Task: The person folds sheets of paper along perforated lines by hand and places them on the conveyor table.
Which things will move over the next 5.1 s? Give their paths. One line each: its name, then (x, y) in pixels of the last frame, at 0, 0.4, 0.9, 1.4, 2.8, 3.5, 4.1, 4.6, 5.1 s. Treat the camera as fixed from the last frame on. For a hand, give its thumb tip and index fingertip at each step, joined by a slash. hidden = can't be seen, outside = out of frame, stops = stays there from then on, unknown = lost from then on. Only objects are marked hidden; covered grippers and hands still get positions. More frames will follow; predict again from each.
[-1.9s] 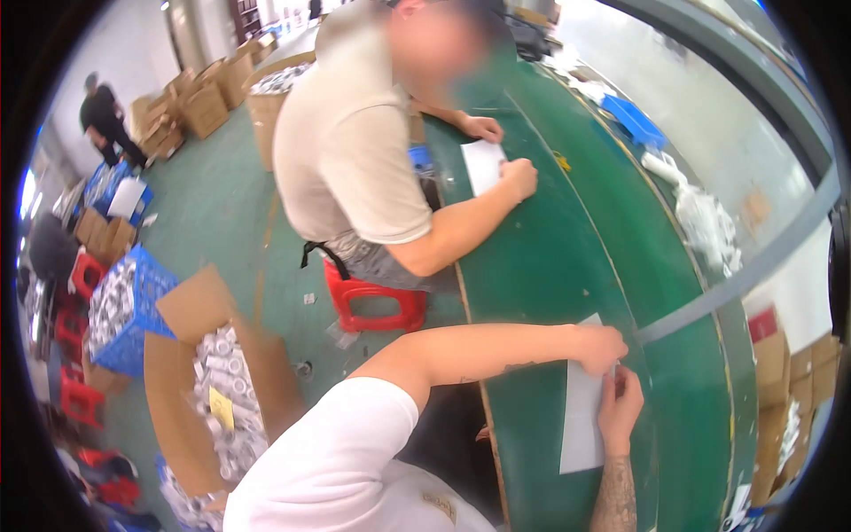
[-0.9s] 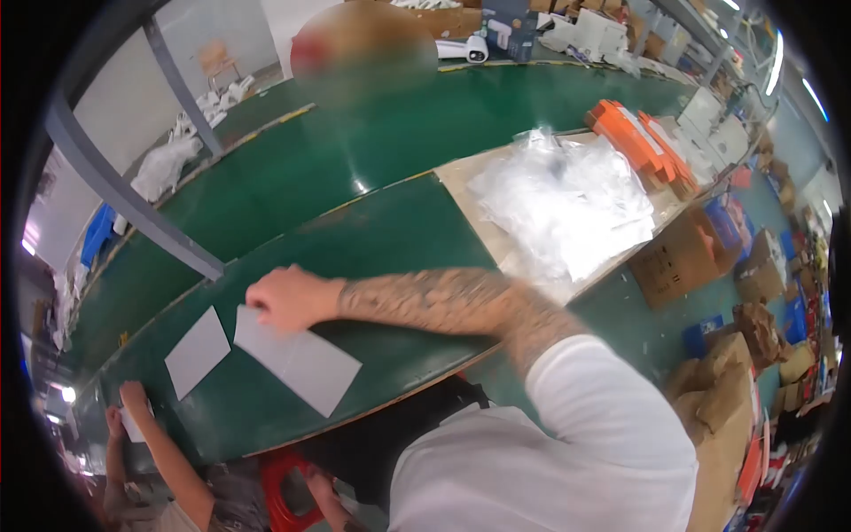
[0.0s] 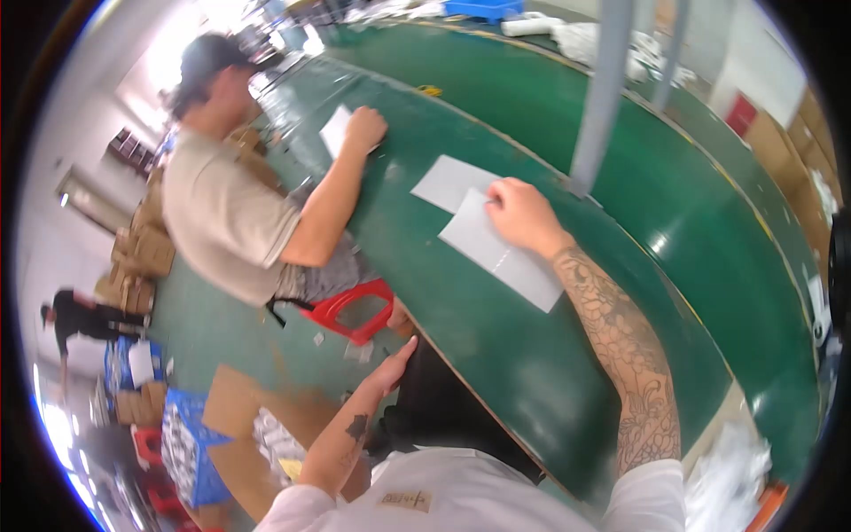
white perforated paper sheet: (504, 251) (508, 251) (503, 231) (493, 234) (493, 223) (460, 211) (468, 187) (474, 195) (474, 195)
left hand: (412, 338)/(423, 346) (404, 334)/(428, 351) (426, 383)/(429, 383) (357, 236)/(359, 236) (331, 108)/(329, 112) (332, 105)/(331, 107) (422, 95)/(438, 88) (398, 91)/(429, 84) (326, 111)/(339, 105)
right hand: (491, 204)/(494, 198) (492, 202)/(497, 195) (484, 185)/(489, 180) (486, 187)/(487, 177) (486, 172)/(492, 166) (459, 161)/(465, 157) (471, 144)/(478, 142) (517, 119)/(548, 116) (546, 129)/(557, 131)

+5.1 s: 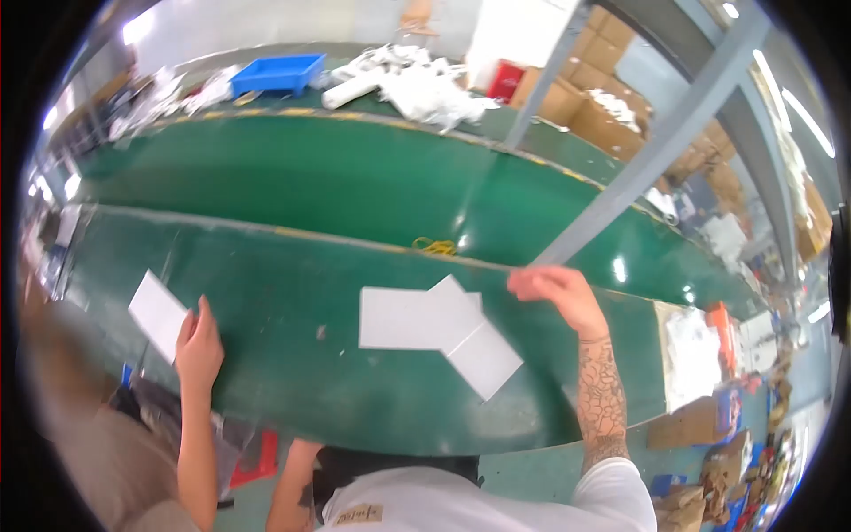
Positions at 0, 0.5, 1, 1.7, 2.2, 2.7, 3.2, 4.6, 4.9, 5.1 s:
left hand: (182, 316)/(195, 299) (169, 309)/(168, 299) (180, 313)/(176, 306) (326, 401)/(331, 392) (367, 466)/(367, 443) (404, 459)/(402, 440) (407, 475)/(422, 458) (412, 339)/(408, 301) stops
right hand: (545, 263)/(535, 253) (585, 215)/(570, 207) (592, 226)/(582, 221) (667, 227)/(661, 219) (502, 342)/(495, 337) (572, 243)/(571, 243) (523, 323)/(526, 310) (481, 315)/(483, 312) (544, 280)/(541, 278) (517, 285)/(514, 280)

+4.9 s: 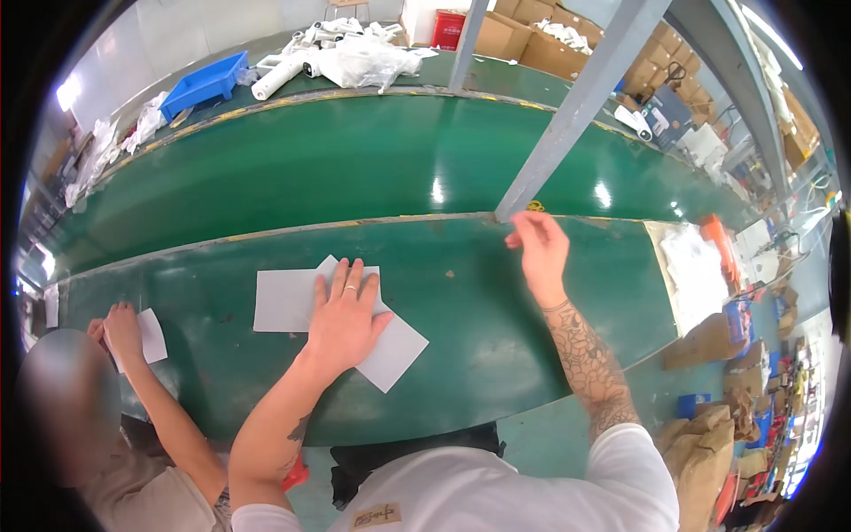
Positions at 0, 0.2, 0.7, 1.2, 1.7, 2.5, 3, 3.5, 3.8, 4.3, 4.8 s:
white perforated paper sheet: (368, 323) (368, 323) (368, 323) (368, 323) (368, 323) (368, 323) (368, 323) (368, 323) (368, 323) (388, 325) (317, 304)
left hand: (384, 316)/(370, 276) (384, 316)/(370, 276) (384, 318)/(370, 278) (384, 319)/(370, 279) (385, 318)/(372, 276) (385, 319)/(371, 277) (380, 321)/(368, 279) (372, 315)/(355, 275) (325, 306)/(292, 283) (343, 316)/(325, 312) (280, 319)/(255, 315)
right hand: (515, 220)/(511, 219) (486, 231)/(483, 226) (463, 160)/(477, 152) (438, 169)/(445, 156) (467, 162)/(492, 162) (408, 217)/(409, 224) (453, 78)/(454, 93) (424, 281)/(454, 297) (410, 307)/(444, 314) (407, 317)/(410, 283) (415, 300)/(418, 263)

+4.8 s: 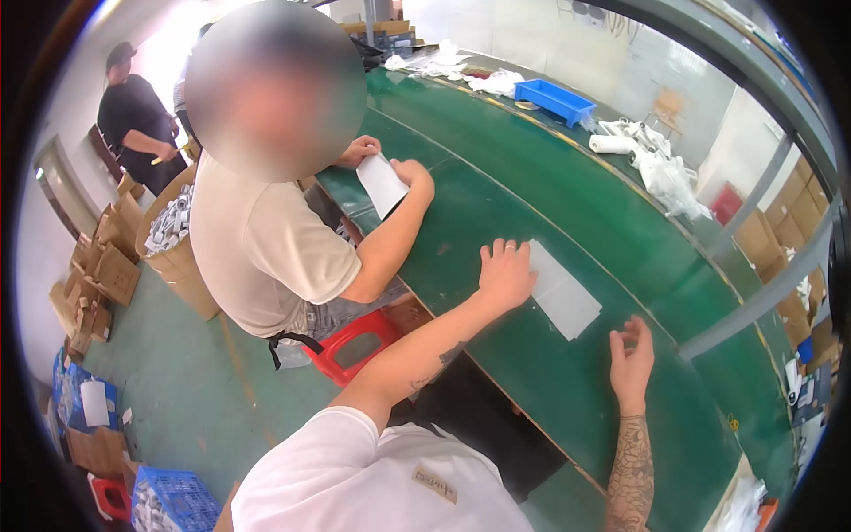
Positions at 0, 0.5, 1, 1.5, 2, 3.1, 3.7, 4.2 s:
white perforated paper sheet: (555, 289) (582, 324) (593, 322) (593, 329) (590, 324) (600, 330) (595, 340) (596, 338)
left hand: (534, 270)/(522, 253) (568, 319)/(567, 295) (596, 317)/(594, 291) (590, 294)/(597, 273) (591, 278)/(590, 278) (595, 290)/(593, 288) (585, 288)/(585, 287) (588, 288)/(586, 288)
right hand: (617, 335)/(635, 317) (589, 355)/(602, 341) (582, 327)/(604, 314) (611, 313)/(615, 313) (603, 296)/(610, 286) (607, 294)/(613, 283) (607, 296)/(611, 293) (602, 297)/(604, 296)

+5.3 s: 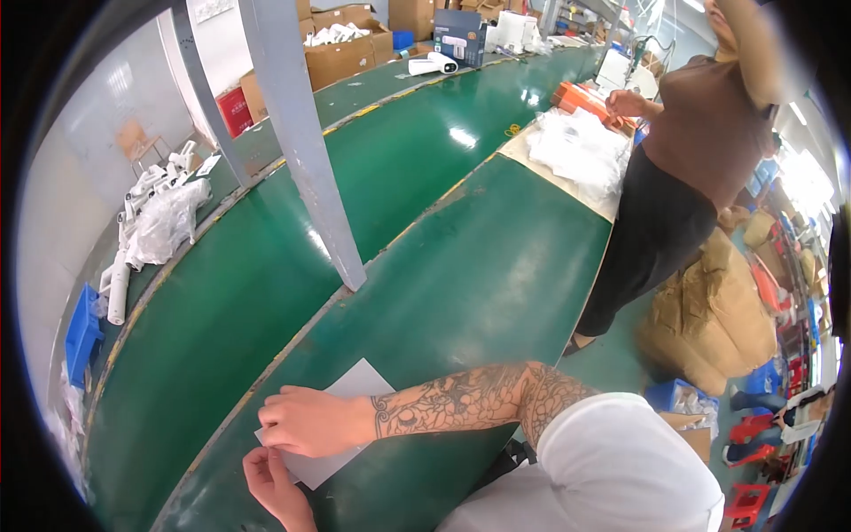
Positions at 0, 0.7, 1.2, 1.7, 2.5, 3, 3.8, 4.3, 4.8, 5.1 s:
white perforated paper sheet: (331, 428) (331, 428) (315, 457) (317, 457) (316, 446) (319, 446) (318, 452) (318, 446) (327, 438) (337, 438)
right hand: (280, 449)/(284, 445) (288, 443)/(284, 437) (283, 446)/(275, 442) (278, 441)/(272, 440) (282, 441)/(270, 439) (286, 444)/(267, 435) (286, 445)/(274, 439) (286, 442)/(277, 437) stops

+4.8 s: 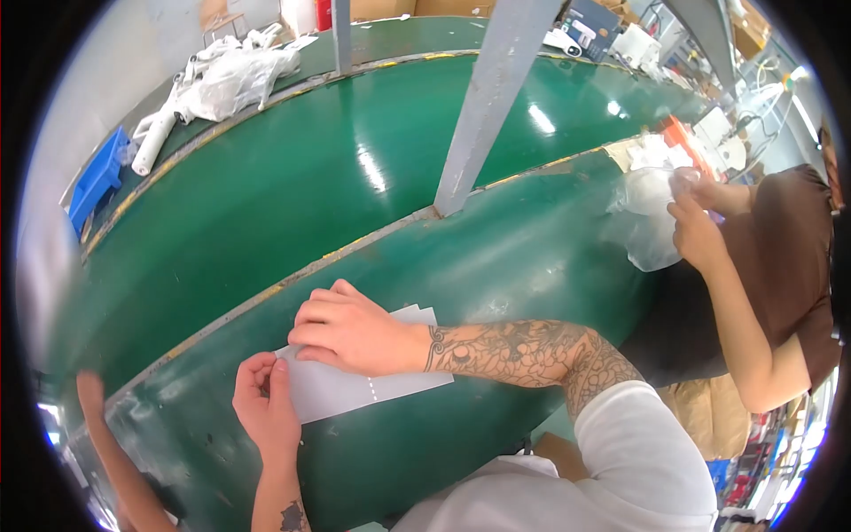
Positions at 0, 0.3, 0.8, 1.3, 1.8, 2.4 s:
white perforated paper sheet: (362, 370) (371, 372) (379, 373) (360, 397) (319, 390) (329, 380)
left hand: (282, 364)/(279, 361) (287, 365)/(285, 361) (301, 365)/(300, 356) (295, 366)/(289, 356) (277, 360)/(280, 353) (286, 362)/(292, 356)
right hand: (308, 361)/(304, 348) (310, 361)/(309, 348) (320, 360)/(319, 349) (308, 366)/(310, 357) (296, 381)/(293, 361) (300, 365)/(289, 352)

